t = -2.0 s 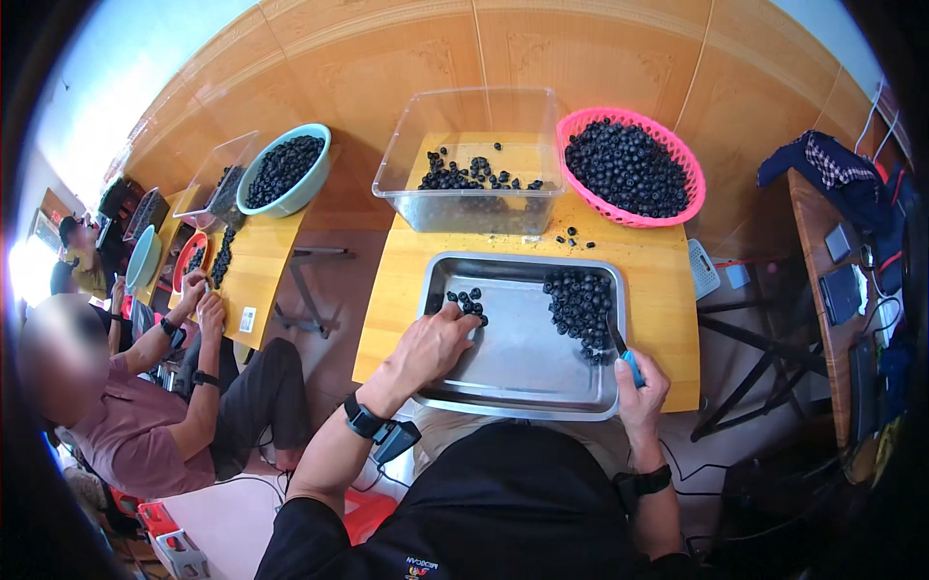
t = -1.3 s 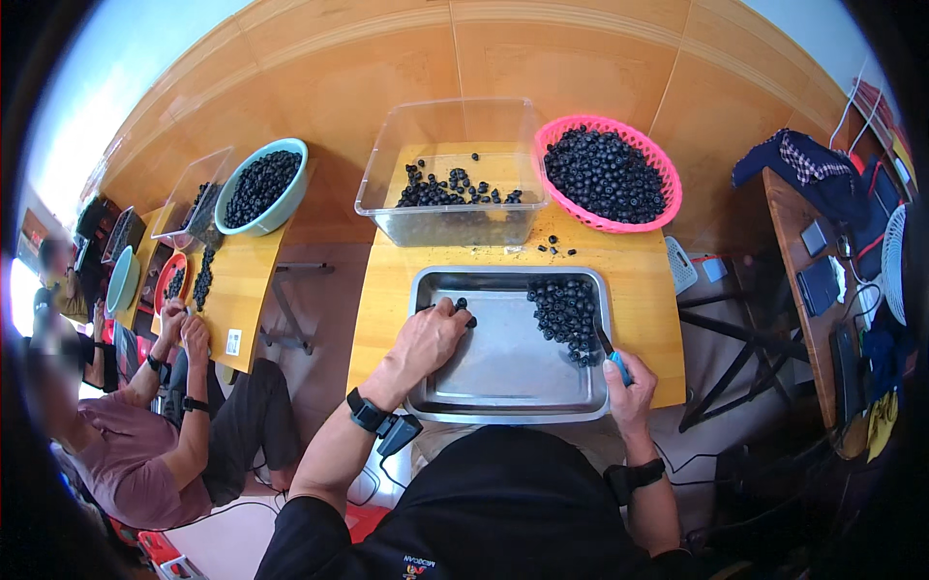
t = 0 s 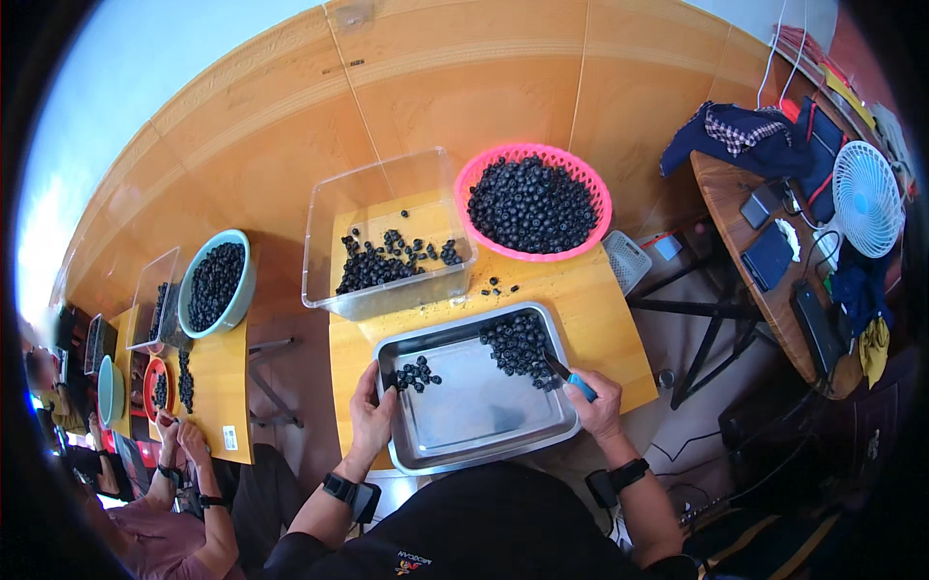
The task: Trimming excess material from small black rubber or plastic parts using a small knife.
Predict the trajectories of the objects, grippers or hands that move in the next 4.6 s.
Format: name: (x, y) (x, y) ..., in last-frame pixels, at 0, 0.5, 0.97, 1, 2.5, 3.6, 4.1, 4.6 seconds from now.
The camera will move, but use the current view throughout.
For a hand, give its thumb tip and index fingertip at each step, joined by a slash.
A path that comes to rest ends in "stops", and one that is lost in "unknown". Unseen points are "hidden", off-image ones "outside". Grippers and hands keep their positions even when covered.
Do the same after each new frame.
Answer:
left hand: (394, 390)/(378, 360) (391, 386)/(377, 359) (391, 386)/(378, 359) (391, 385)/(378, 358) (387, 381)/(373, 359) (497, 367)/(498, 356) (509, 379)/(506, 367) (502, 381)/(507, 365)

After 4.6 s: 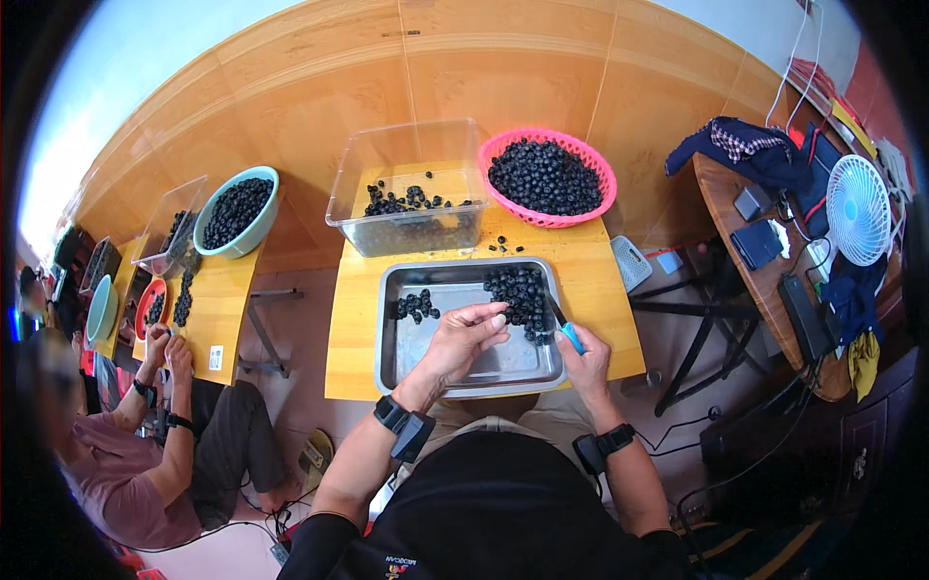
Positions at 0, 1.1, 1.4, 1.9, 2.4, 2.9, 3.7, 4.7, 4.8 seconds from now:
small knife with blue handle: (565, 326) (530, 356) (529, 361) (541, 355) (522, 377) (523, 380) (552, 361) (584, 370) (585, 372)
small black rubber part: (507, 307) (505, 348) (504, 353) (502, 360) (500, 365) (498, 375) (463, 358) hidden hidden
left hand: (499, 321)/(505, 308) (494, 341)/(495, 335) (494, 348)/(491, 337) (497, 364)/(476, 358) (491, 369)/(474, 356) (491, 377)/(472, 367) (458, 362)/(454, 358) (507, 326)/(508, 311) (505, 325)/(506, 311)
right hand: (560, 336)/(566, 327) (528, 367)/(533, 348) (527, 373)/(531, 355) (537, 367)/(538, 352) (520, 391)/(521, 369) (520, 394)/(521, 374) (547, 373)/(550, 359) (580, 379)/(581, 369) (581, 381)/(583, 370)

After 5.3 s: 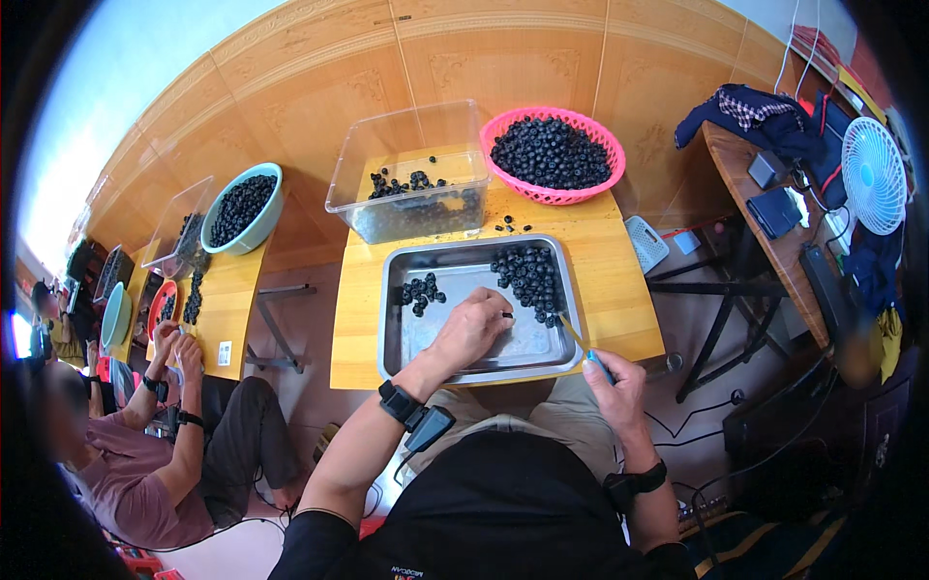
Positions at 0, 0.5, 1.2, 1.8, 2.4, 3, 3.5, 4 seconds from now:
small knife with blue handle: (589, 354) (567, 350) (547, 359) (545, 362) (564, 335) (528, 364) (536, 357) (579, 335)
small black rubber part: (508, 315) (508, 321) (511, 333) (512, 339) (503, 348) (505, 347) (505, 353) hidden
left hand: (508, 322)/(508, 313) (500, 323)/(502, 315) (498, 334)/(506, 326) (499, 343)/(506, 332) (490, 350)/(498, 343) (489, 353)/(499, 340) (489, 353)/(501, 350) (435, 333)/(438, 325)
right hand: (585, 364)/(587, 354) (564, 362)/(567, 349) (543, 371)/(549, 353) (541, 375)/(548, 353) (560, 347)/(566, 334) (524, 379)/(532, 352) (533, 369)/(538, 349) (574, 345)/(581, 333)

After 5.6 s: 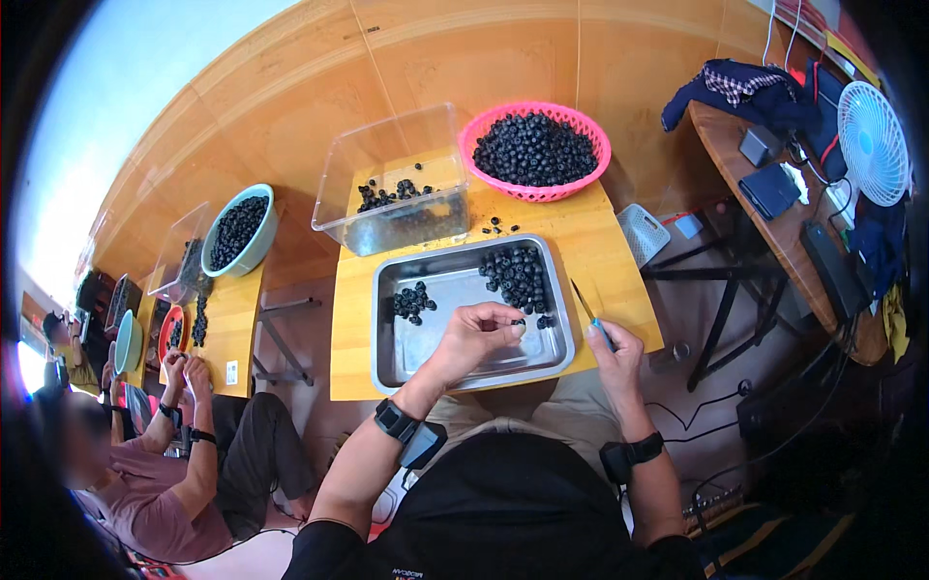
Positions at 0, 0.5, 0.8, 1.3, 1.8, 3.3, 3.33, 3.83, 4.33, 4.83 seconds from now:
small knife with blue handle: (594, 320) (562, 342) (541, 352) (532, 359) (526, 360) (518, 350) (515, 351) (507, 352) (527, 348) (591, 344)
small black rubber part: (520, 322) (510, 327) (505, 329) (503, 339) (497, 342) (497, 363) (498, 365) (499, 370) (492, 371) hidden
left hand: (519, 335)/(521, 326) (496, 328)/(505, 316) (493, 334)/(503, 323) (488, 345)/(498, 331) (483, 348)/(492, 334) (480, 365)/(490, 356) (481, 367)/(492, 357) (487, 374)/(498, 363) (478, 372)/(486, 365) (414, 333)/(416, 325)
right hand: (589, 330)/(593, 327) (557, 353)/(565, 338) (537, 365)/(544, 349) (527, 372)/(536, 351) (521, 375)/(530, 352) (513, 368)/(521, 349) (508, 370)/(515, 351) (499, 372)/(502, 357) (515, 367)/(514, 358) (576, 359)/(577, 351)

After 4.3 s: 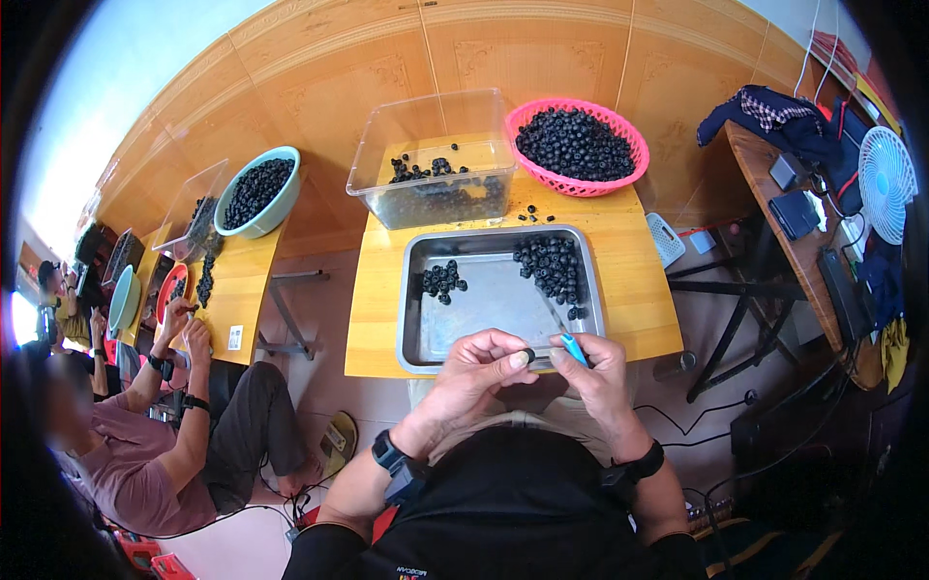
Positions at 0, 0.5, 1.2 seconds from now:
small knife with blue handle: (565, 335) (621, 338) (644, 351)
left hand: (515, 355)/(523, 348) (440, 312)/(443, 305) (566, 324)/(572, 311)
right hand: (553, 353)/(549, 345) (606, 352)/(606, 344) (631, 364)/(633, 354)

